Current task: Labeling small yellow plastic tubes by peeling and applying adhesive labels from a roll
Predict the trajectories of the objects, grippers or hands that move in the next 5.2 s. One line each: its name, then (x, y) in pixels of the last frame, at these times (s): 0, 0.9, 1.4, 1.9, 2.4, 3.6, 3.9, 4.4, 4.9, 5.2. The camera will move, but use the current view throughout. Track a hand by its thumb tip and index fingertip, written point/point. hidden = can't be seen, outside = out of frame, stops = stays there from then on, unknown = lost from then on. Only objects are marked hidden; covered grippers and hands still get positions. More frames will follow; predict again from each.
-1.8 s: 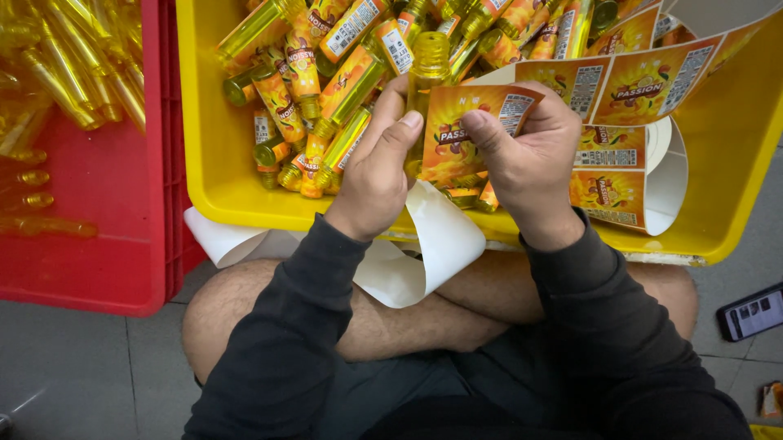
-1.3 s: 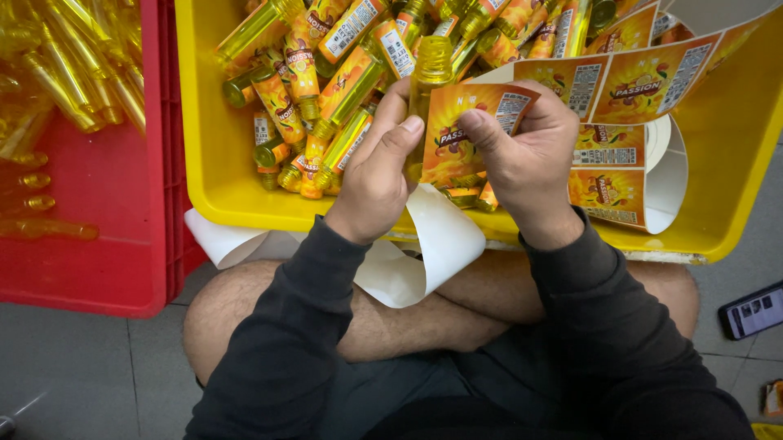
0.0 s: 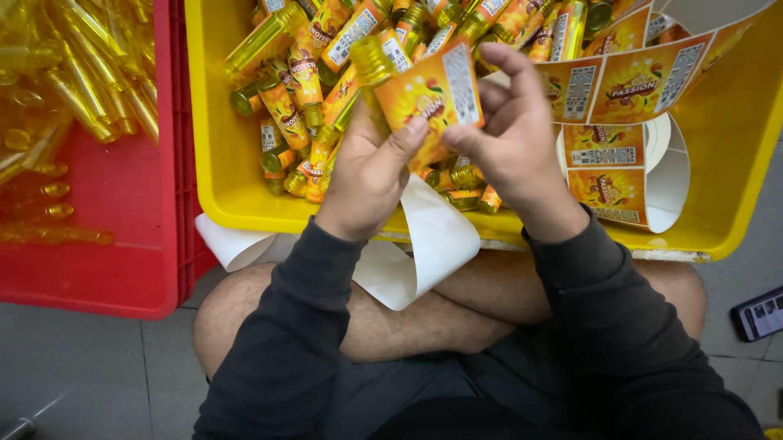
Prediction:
yellow plastic tube: (398, 104) (423, 110) (427, 108) (428, 104) (429, 101) (419, 103) stops
orange Passion label: (431, 103) (452, 72) (451, 75) (449, 76) (446, 81) (434, 86) stops
left hand: (419, 127)/(417, 83) (419, 123)/(409, 75) (428, 123)/(409, 74) (422, 122)/(403, 74) (415, 124)/(392, 81) (413, 120)/(401, 82) (416, 120)/(398, 87) (419, 123)/(398, 93) (417, 116)/(393, 89) (409, 115)/(388, 83)
right hand: (449, 141)/(484, 50) (458, 129)/(471, 74) (463, 122)/(474, 63) (462, 116)/(474, 57) (474, 101)/(484, 46) (475, 107)/(477, 53) (452, 111)/(464, 54) (446, 115)/(464, 57) (452, 109)/(458, 56) (471, 101)/(472, 47)

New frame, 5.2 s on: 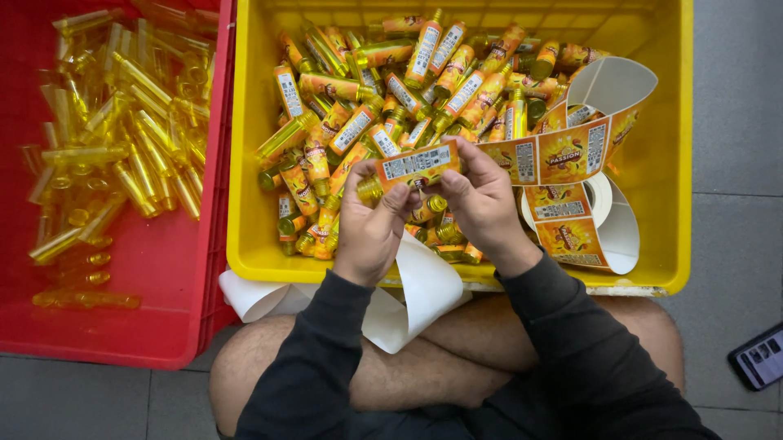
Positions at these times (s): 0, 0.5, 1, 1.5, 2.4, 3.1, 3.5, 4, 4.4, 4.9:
yellow plastic tube: (407, 178) (406, 178) (407, 178) (406, 175) (407, 170) (415, 166) (408, 164) (306, 158) (312, 180) (312, 180)
orange Passion label: (417, 166) (415, 169) (416, 169) (416, 169) (416, 168) (424, 170) (418, 168) (299, 161) hidden hidden
orange Passion label: hidden hidden hidden hidden hidden hidden hidden (490, 160) (482, 228) (466, 223)
roll of orange labels: (569, 203) (569, 203) (569, 203) (569, 203) (569, 203) (569, 203) (569, 203) (569, 198) (574, 211) (564, 223)
left hand: (400, 186)/(385, 166) (403, 185)/(382, 162) (403, 184)/(387, 165) (401, 181)/(381, 165) (401, 177)/(378, 157) (413, 171)/(388, 160) (383, 167)/(377, 155) (414, 198)/(388, 159) (439, 247)/(446, 219) (432, 262)/(420, 225)
right hand: (448, 175)/(444, 139) (438, 179)/(438, 143) (431, 180)/(432, 138) (432, 179)/(437, 134) (445, 164)/(442, 121) (431, 170)/(442, 140) (462, 154)/(448, 133) (508, 158)/(495, 130) (493, 217)/(505, 190) (437, 263)/(456, 227)

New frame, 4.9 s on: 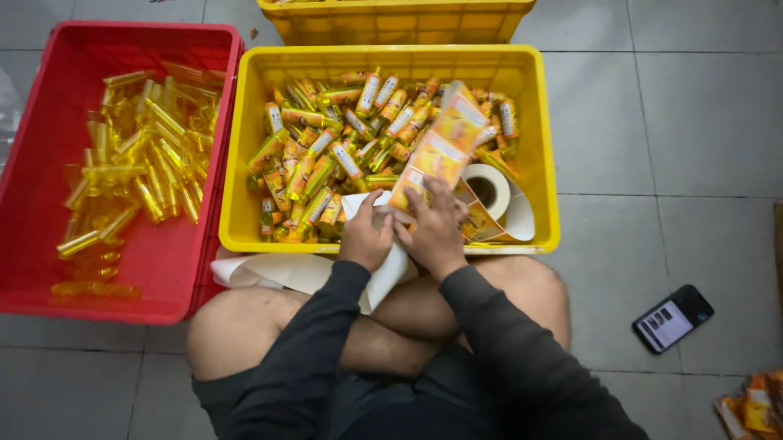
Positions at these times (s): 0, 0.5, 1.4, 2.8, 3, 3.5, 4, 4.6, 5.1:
yellow plastic tube: hidden hidden hidden hidden hidden (116, 162) (140, 161) (406, 169) (422, 174)
orange Passion label: (414, 189) (412, 189) (401, 181) (271, 122) (157, 146) (123, 116) (187, 120) (453, 173) (454, 191)
roll of orange labels: (482, 192) (472, 192) (486, 183) (520, 205) (539, 205) stops
left hand: (389, 222)/(381, 192) (390, 221)/(386, 203) (389, 214)/(391, 216) (270, 163)/(273, 123) (168, 166)/(158, 143) (137, 168)/(122, 162) (132, 167)/(132, 153) (399, 161)/(403, 145) (412, 159)/(415, 144)
right hand: (392, 219)/(405, 188) (400, 220)/(409, 186) (389, 209)/(389, 190) (269, 142)/(273, 130) (164, 174)/(154, 110) (131, 110)/(137, 118) (196, 118)/(199, 115) (455, 174)/(462, 163) (459, 182)/(462, 182)

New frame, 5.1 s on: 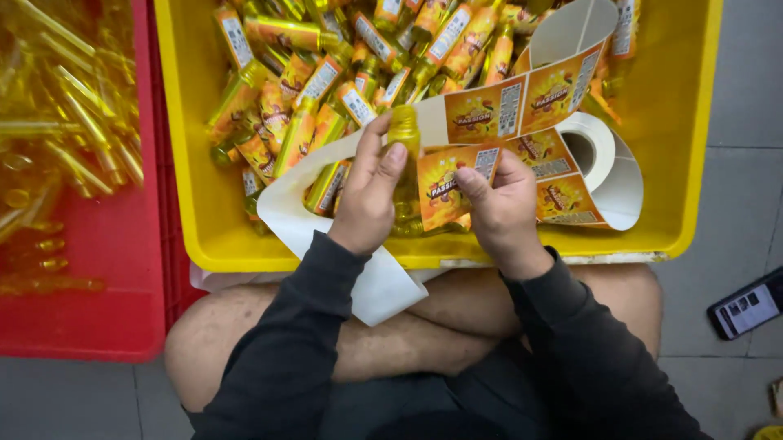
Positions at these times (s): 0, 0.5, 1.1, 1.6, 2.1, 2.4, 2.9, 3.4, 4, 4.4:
yellow plastic tube: (405, 169) (414, 170) (414, 168) (419, 170) (420, 167) (421, 159) (404, 151) (406, 146) (420, 152) (427, 153)
orange Passion label: (456, 183) (457, 183) (454, 181) (454, 181) (450, 171) (442, 158) (423, 149) (425, 133) (438, 126) (445, 129)
left hand: (386, 149)/(392, 113) (395, 151)/(411, 115) (400, 154)/(421, 118) (403, 155)/(427, 119) (420, 161)/(424, 117) (441, 190)/(425, 118) (406, 150)/(404, 112) (420, 161)/(398, 115) (416, 163)/(402, 125) (423, 159)/(406, 127)
right hand: (464, 170)/(469, 167) (457, 170)/(465, 165) (454, 174)/(461, 168) (453, 172)/(457, 163) (462, 166)/(461, 145) (458, 169)/(469, 129) (450, 171)/(466, 122) (425, 192)/(468, 114) (457, 169)/(460, 124) (466, 159)/(471, 119)

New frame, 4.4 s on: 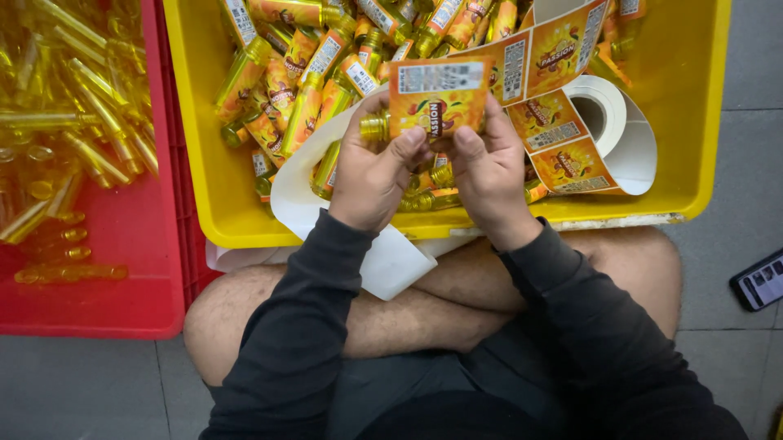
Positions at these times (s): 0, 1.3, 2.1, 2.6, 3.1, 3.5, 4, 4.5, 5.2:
yellow plastic tube: (422, 125) (423, 129) (425, 126) (428, 123) (425, 126) (428, 124) (428, 125) (421, 128) (260, 26)
orange Passion label: (439, 98) (437, 118) (436, 120) (440, 119) (435, 125) (438, 125) (439, 128) (431, 133) (266, 30)
left hand: (417, 131)/(398, 98) (417, 142)/(387, 102) (424, 139)/(393, 117) (431, 141)/(400, 112) (424, 140)/(392, 116) (416, 142)/(391, 112) (415, 146)/(396, 121) (394, 127)/(387, 122) (372, 115)/(365, 82)
right hand: (463, 129)/(466, 85) (463, 136)/(476, 87) (451, 135)/(464, 96) (447, 133)/(468, 85) (438, 146)/(463, 94) (468, 132)/(476, 78) (479, 126)/(467, 82) (476, 119)/(466, 92) (462, 121)/(470, 103)

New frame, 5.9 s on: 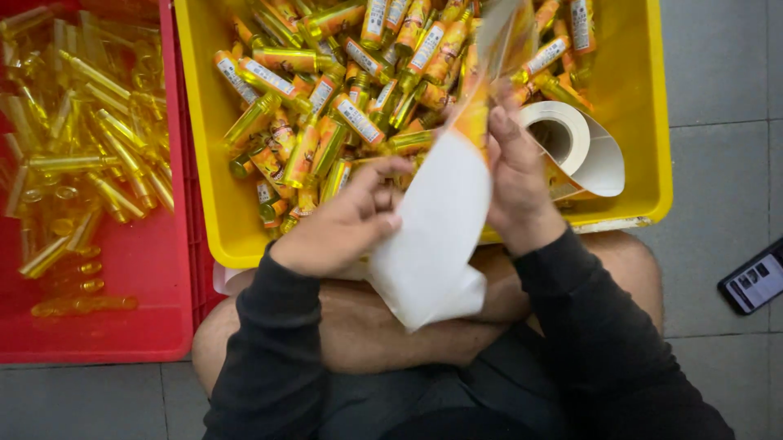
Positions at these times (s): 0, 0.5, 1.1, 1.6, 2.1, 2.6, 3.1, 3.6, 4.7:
orange Passion label: (471, 122) (434, 150) (407, 166) (607, 86) (128, 259) outside (31, 286) (216, 215) (436, 196)
roll of orange labels: (551, 138) (549, 149) (545, 140) (547, 146) (540, 158) stops
left hand: (391, 219)/(407, 169) (416, 212)/(421, 189) (409, 204)/(407, 213) (345, 202)/(320, 137) (146, 293)/(126, 261) outside (90, 310)/(87, 305) (155, 307)/(141, 276) (361, 201)/(369, 167)
right hand: (493, 113)/(498, 75) (446, 148)/(480, 123) (412, 186)/(405, 174) (664, 102)/(644, 72) (171, 292)/(131, 204) outside/(0, 297) (37, 273)/(53, 276) (232, 208)/(249, 216) (451, 197)/(456, 184)

